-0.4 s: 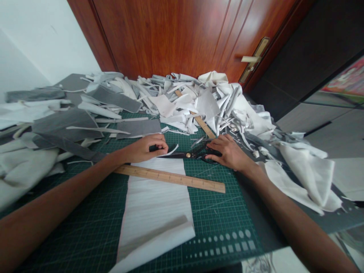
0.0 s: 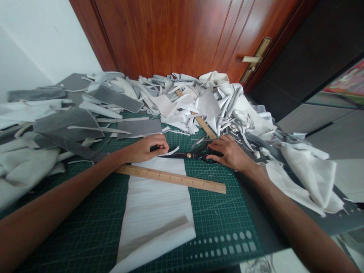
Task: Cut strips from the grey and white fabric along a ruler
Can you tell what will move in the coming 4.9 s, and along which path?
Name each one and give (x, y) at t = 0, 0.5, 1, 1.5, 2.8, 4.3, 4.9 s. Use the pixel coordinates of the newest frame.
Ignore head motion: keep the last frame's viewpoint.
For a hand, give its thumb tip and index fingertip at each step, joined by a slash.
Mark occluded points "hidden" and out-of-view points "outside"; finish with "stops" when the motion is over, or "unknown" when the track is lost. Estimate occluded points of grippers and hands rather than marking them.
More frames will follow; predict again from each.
black tailor's scissors: (190, 155) (190, 155) (190, 156) (190, 156) (179, 157) (174, 156) (174, 156)
narrow white fabric strip: (170, 153) (170, 153) (170, 153) (169, 153) (162, 155) (161, 153) (160, 152)
right hand: (206, 159)/(205, 150) (206, 159)/(206, 151) (206, 158)/(206, 151) (206, 158)/(207, 151) (196, 161)/(197, 153) (189, 159)/(197, 153) (189, 159)/(198, 154)

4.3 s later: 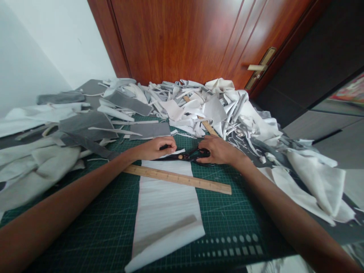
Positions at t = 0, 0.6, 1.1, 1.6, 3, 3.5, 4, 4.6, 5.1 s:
narrow white fabric strip: (170, 154) (169, 153) (169, 150) (168, 149) (167, 142) (168, 137) (168, 135) (162, 137) (162, 137)
left hand: (177, 151)/(172, 155) (177, 148)/(171, 153) (175, 146)/(172, 149) (175, 145)/(171, 149) (173, 138)/(169, 143) (170, 135)/(167, 140) (170, 132)/(167, 135) (144, 144)/(145, 144) (142, 165)/(136, 162)

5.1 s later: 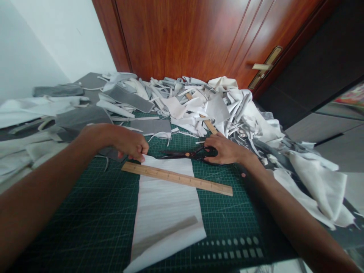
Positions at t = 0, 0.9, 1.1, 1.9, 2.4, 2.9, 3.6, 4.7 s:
black tailor's scissors: (188, 155) (186, 157) (183, 156) (173, 155) stops
left hand: (142, 163)/(135, 161) (139, 160)/(138, 160) (139, 160)/(137, 159) (137, 156)/(137, 159) (138, 159)/(136, 159) (134, 156)/(134, 159) stops
right hand: (203, 160)/(207, 154) (202, 161)/(207, 154) (198, 160)/(204, 154) (190, 159)/(196, 153) (189, 160)/(198, 154) stops

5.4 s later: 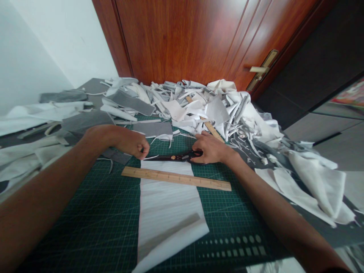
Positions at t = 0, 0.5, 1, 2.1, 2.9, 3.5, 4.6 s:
thin white fabric sliver: (151, 158) (151, 158) (151, 159) (154, 158) (157, 158) (156, 156) (173, 137)
left hand: (138, 157)/(139, 160) (138, 157)/(138, 161) (138, 157)/(139, 161) (136, 157)/(137, 162) (138, 157)/(137, 161) (137, 156)/(136, 160) (166, 139)/(163, 143)
right hand: (191, 161)/(201, 158) (194, 160)/(205, 157) (194, 161)/(205, 158) (189, 163)/(200, 160) (184, 165)/(196, 162) (183, 165)/(195, 161) (182, 162)/(195, 162)

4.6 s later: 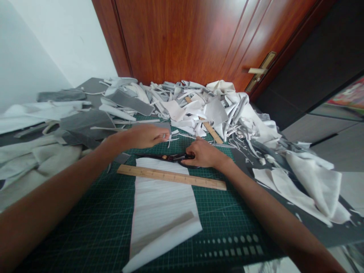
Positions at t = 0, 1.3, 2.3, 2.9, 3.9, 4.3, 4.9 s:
black tailor's scissors: (166, 158) (178, 145) (177, 144) stops
long wooden ruler: (171, 177) (171, 177) (174, 177) (190, 179) (174, 179) stops
white fabric sheet with curled end: (164, 206) (164, 206) (164, 203) (179, 202) (179, 203) (179, 205) (180, 206)
left hand: (165, 139)/(162, 143) (163, 130)/(159, 137) (174, 177)/(174, 174) (184, 179)/(186, 176) (175, 181)/(173, 179) (172, 183)/(176, 179) (157, 189)/(177, 180)
right hand: (180, 162)/(193, 162) (191, 149)/(197, 147) stops

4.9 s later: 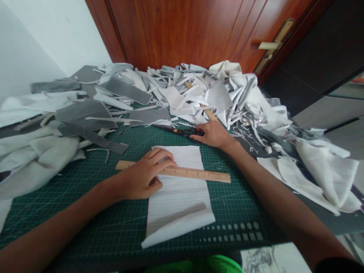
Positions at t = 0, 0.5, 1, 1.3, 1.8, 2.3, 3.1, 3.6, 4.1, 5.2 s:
long wooden ruler: (173, 171) (172, 171) (171, 170) (171, 170) (171, 170) (164, 161) (158, 154) stops
left hand: (156, 178)/(176, 170) (182, 204)/(190, 168) (166, 162)/(170, 145) (164, 160)/(170, 145) (175, 171)/(180, 166) (167, 161)/(170, 160) (163, 155)/(165, 144) (164, 155)/(167, 150) (164, 154)/(168, 151) (161, 155)/(161, 149)

